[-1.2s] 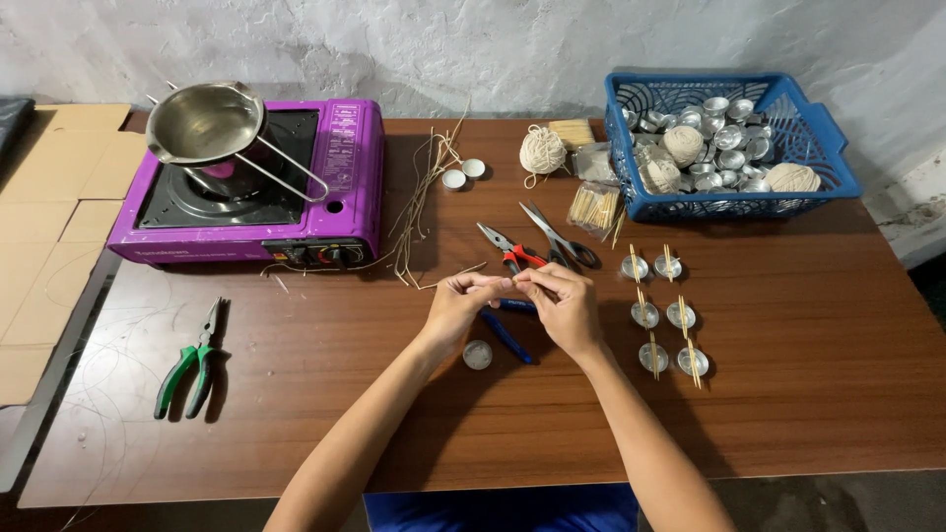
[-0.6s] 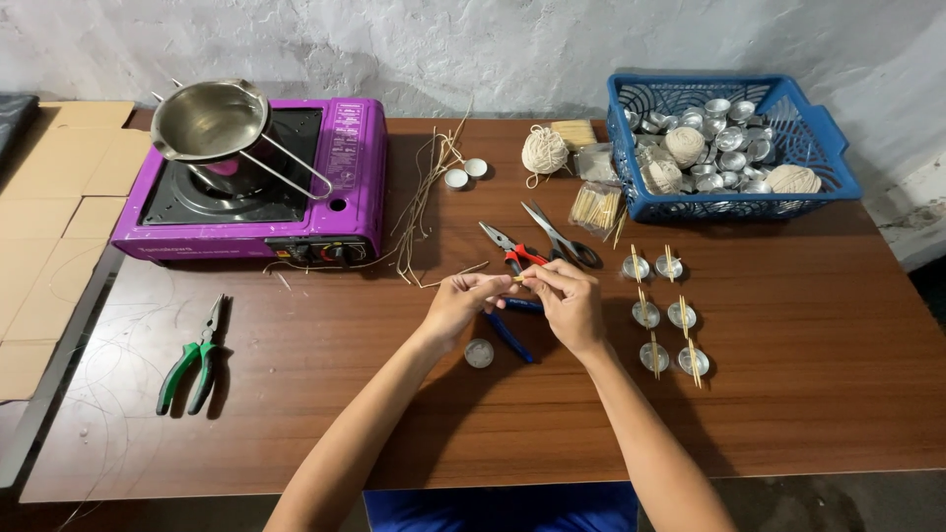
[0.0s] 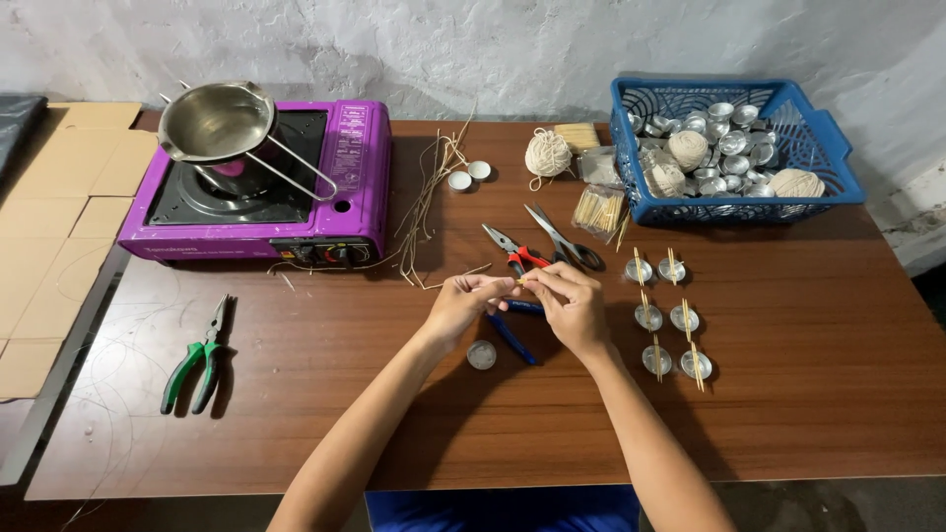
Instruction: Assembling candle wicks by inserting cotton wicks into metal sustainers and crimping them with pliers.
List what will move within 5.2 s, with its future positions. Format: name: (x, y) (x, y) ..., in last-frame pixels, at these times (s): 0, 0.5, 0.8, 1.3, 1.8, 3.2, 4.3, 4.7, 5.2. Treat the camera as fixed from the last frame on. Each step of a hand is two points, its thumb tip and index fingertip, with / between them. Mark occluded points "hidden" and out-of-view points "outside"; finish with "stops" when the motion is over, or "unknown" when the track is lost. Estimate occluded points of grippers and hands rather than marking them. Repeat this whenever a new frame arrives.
pair of thin wooden sticks: (519, 281) (521, 276) (518, 275) (493, 296) (488, 344) (481, 359) stops
left hand: (517, 283)/(517, 286) (508, 276)/(509, 281) (502, 271)/(501, 280) (486, 277)/(481, 266) (487, 325)/(478, 303) (482, 348)/(475, 323) (476, 349)/(476, 326) (489, 358)/(486, 328) (477, 353)/(477, 328)
right hand: (525, 278)/(520, 276) (518, 281)/(517, 268) (525, 277)/(521, 274) (495, 305)/(494, 308) (488, 364)/(486, 363) (477, 376)/(483, 375) (496, 382)/(491, 341) (491, 380)/(489, 348) (494, 380)/(491, 350)

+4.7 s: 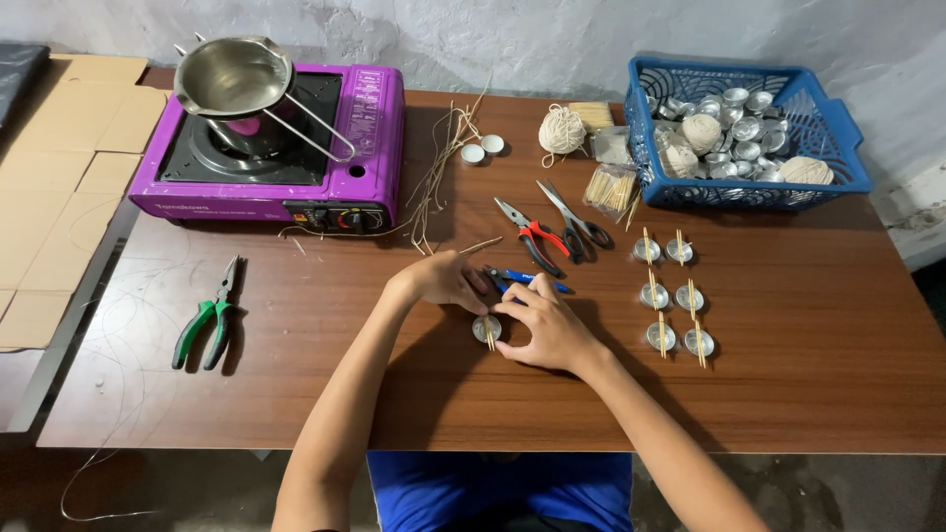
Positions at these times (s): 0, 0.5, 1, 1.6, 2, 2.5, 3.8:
pair of thin wooden sticks: (489, 332) (489, 329) (514, 318) (670, 253) (708, 239) (702, 237) (709, 245)
aluminum tealight cup with wick: (486, 330) (489, 328) (514, 318) (667, 256) (705, 242) (701, 240) (709, 247)
left hand: (498, 323)/(495, 296) (485, 319)/(484, 297) (497, 300)/(488, 291) (508, 268)/(503, 251) (515, 259)/(511, 252) (520, 257)/(513, 250) (527, 256)/(524, 249)
right hand: (498, 347)/(497, 315) (500, 346)/(499, 318) (525, 337)/(525, 309) (676, 273)/(683, 245) (713, 258)/(719, 235) (710, 257)/(710, 231) (707, 270)/(707, 229)

